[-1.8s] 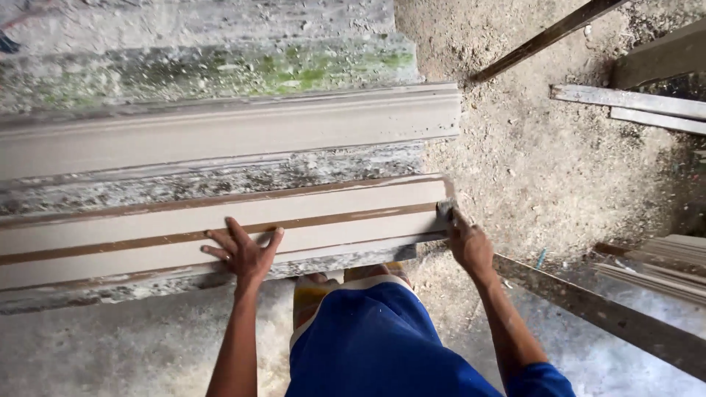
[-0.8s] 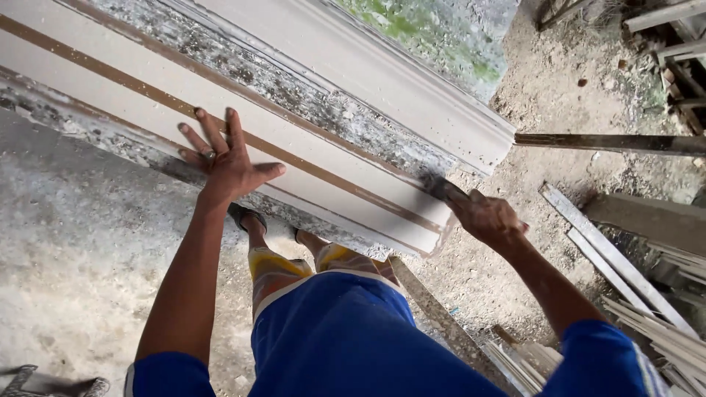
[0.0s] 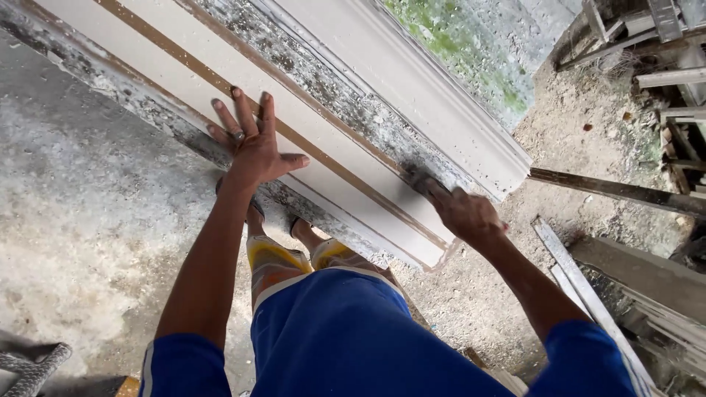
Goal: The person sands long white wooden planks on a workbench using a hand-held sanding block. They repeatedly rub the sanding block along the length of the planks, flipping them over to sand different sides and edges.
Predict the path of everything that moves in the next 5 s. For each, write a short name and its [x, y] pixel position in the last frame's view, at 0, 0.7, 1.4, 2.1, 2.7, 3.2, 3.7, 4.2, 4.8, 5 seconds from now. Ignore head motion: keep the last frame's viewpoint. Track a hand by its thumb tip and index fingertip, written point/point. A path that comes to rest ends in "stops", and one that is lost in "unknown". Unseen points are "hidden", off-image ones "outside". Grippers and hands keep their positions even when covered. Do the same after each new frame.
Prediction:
metal scraper with dark handle: [426, 184] [385, 158] [441, 240] [417, 274] [387, 260] [357, 237] [295, 197] [262, 201] [179, 125] outside
left hand: [310, 159]/[265, 94] [307, 158]/[266, 94] [321, 159]/[258, 94] [295, 179]/[282, 153] [282, 182]/[284, 154] [272, 176]/[277, 155] [239, 186]/[203, 161] [260, 192]/[253, 167] [249, 172]/[240, 155] [222, 147]/[217, 134]
right hand: [431, 201]/[429, 183] [393, 178]/[387, 158] [443, 261]/[447, 238] [427, 291]/[410, 261] [388, 275]/[382, 253] [359, 254]/[357, 231] [300, 216]/[300, 191] [257, 212]/[267, 190] [180, 153]/[192, 130] outside/[35, 22]

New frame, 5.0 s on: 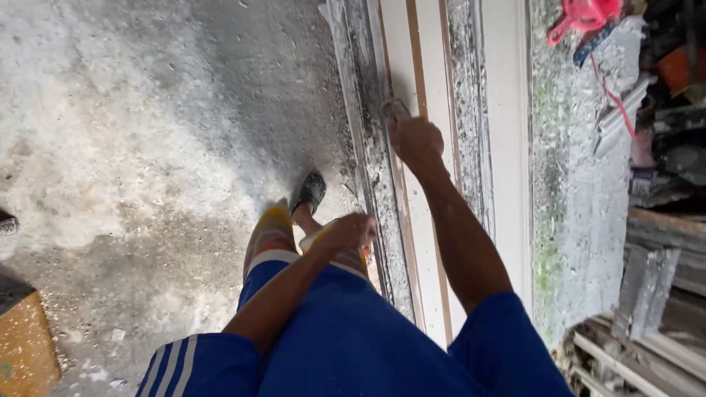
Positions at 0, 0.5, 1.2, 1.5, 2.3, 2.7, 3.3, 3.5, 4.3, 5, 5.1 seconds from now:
metal scraper with dark handle: [396, 111] [386, 53] [372, 25] outside outside outside outside outside outside outside outside
left hand: [375, 233]/[376, 220] [353, 118]/[345, 87] [369, 111]/[359, 88] [371, 111]/[360, 99] outside outside outside outside outside outside outside
right hand: [383, 130]/[397, 138] [377, 66]/[388, 74] [361, 20]/[378, 32] outside outside outside outside outside outside outside outside

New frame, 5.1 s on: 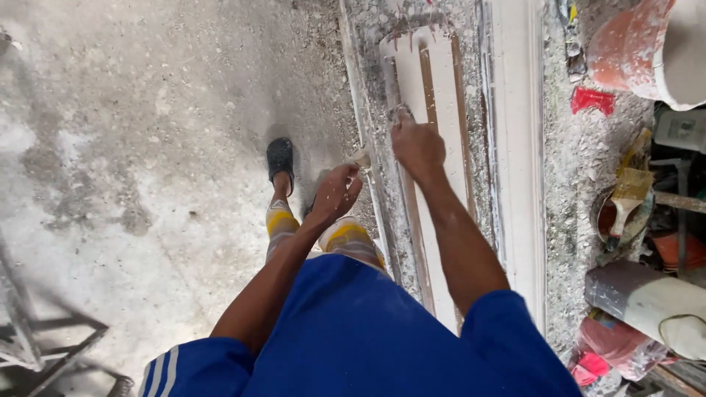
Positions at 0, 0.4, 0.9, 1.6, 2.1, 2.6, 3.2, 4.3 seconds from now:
metal scraper with dark handle: [400, 116] [393, 99] [388, 68] [397, 97] [398, 80] [380, 63] [394, 44] [408, 52]
left hand: [357, 182]/[355, 171] [329, 147]/[327, 140] [304, 116]/[304, 110] [386, 34]/[397, 18] [383, 57]/[367, 50] [405, 74]/[396, 65] [408, 72]/[397, 74] [410, 81]/[402, 83]
right hand: [394, 136]/[400, 128] [384, 114]/[391, 108] [377, 89]/[386, 86] [387, 106]/[396, 91] [383, 81]/[399, 69] [368, 49]/[380, 64] [385, 26]/[400, 40] [403, 28]/[409, 39]

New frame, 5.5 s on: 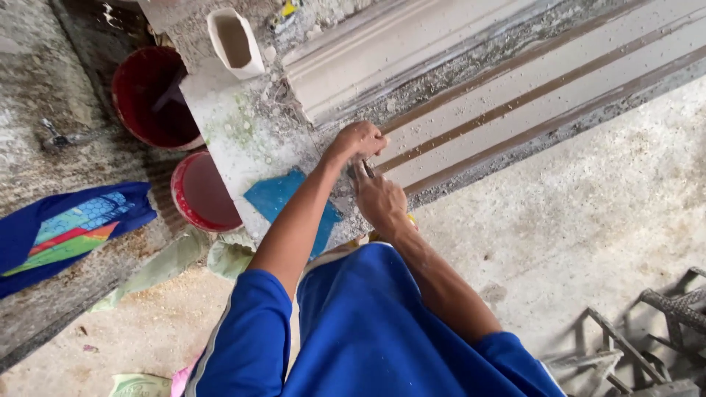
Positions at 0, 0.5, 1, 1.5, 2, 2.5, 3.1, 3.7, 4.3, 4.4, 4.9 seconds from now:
metal scraper with dark handle: [363, 169] [365, 183] [357, 162] [362, 193] [347, 210] [278, 240] [297, 278] [296, 221] [339, 188] [396, 161] outside
flat blue plastic sheet: [285, 202] [285, 202] [285, 202] [285, 202] [285, 202] [285, 202] [285, 202] [275, 225] [316, 186] [365, 160] outside
left hand: [381, 145]/[375, 157] [379, 146]/[375, 152] [378, 143]/[374, 147] [372, 147]/[367, 148] [268, 154]/[271, 142] [246, 265]/[251, 262] [243, 283]/[252, 283] [282, 257]/[274, 246] [272, 223]/[264, 212] [298, 205]/[292, 193] [468, 149]/[430, 118]
right hand: [356, 184]/[357, 170] [357, 192]/[359, 177] [348, 179]/[352, 169] [355, 206]/[357, 186] [336, 227]/[337, 205] [303, 251]/[307, 245] [284, 279]/[300, 266] [298, 247]/[311, 237] [350, 205]/[356, 209] [401, 175]/[406, 181] outside

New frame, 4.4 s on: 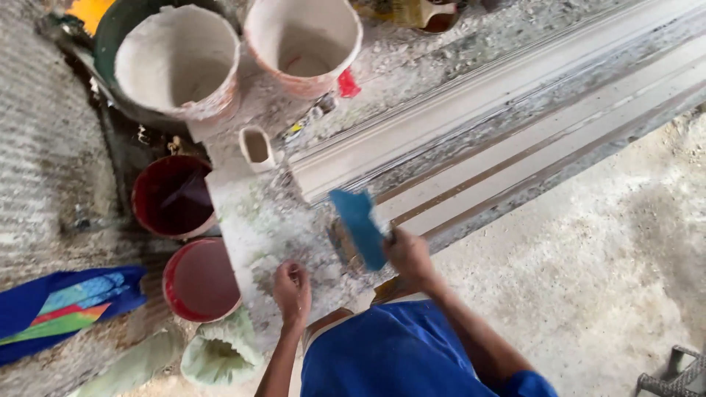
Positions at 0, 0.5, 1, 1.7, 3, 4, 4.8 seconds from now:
metal scraper with dark handle: [383, 226] [509, 5] outside [509, 118] [455, 249] [658, 125] [682, 109]
flat blue plastic sheet: [359, 226] [498, 16] outside [492, 3] stops
left hand: [302, 268]/[295, 259] [439, 221]/[406, 198] [451, 218]/[408, 200] [446, 213]/[411, 196] [356, 254]/[346, 261] [540, 181]/[505, 155] unknown
right hand: [388, 237]/[392, 242] [516, 20]/[519, 26] outside/[503, 1] [491, 85]/[502, 68] [458, 259]/[453, 244] [652, 142]/[656, 133] [696, 127]/[691, 115]

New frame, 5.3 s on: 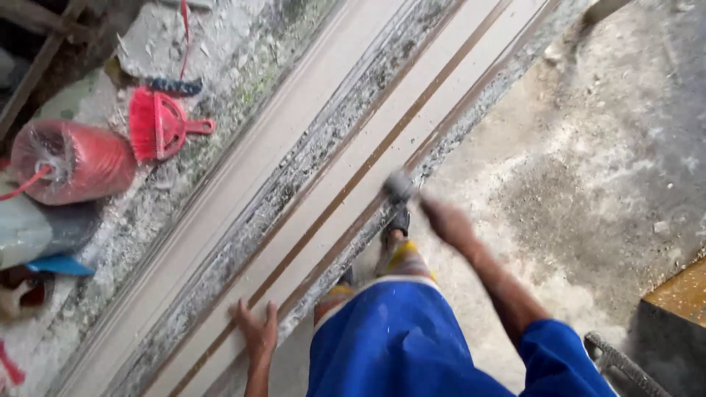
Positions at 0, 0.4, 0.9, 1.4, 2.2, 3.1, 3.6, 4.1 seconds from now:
long white plank with brown stripes: [347, 190] [347, 190] [347, 190] [347, 190] [356, 180] [345, 183] [359, 266] [350, 269]
metal scraper with dark handle: [402, 189] [397, 201] [439, 143] [370, 148] [386, 199] [360, 190] [438, 205] hidden
left hand: [271, 302]/[240, 300] [298, 284]/[263, 278] [296, 283]/[265, 279] [302, 286]/[269, 280] [236, 381]/[208, 374] [200, 364]/[193, 347] outside/[238, 388] outside/[249, 393]
right hand: [425, 210]/[419, 195] [423, 226]/[410, 210] [453, 170]/[451, 153] [381, 165]/[378, 151] [365, 205]/[360, 217] [320, 210]/[325, 208] [400, 235]/[399, 223] unknown

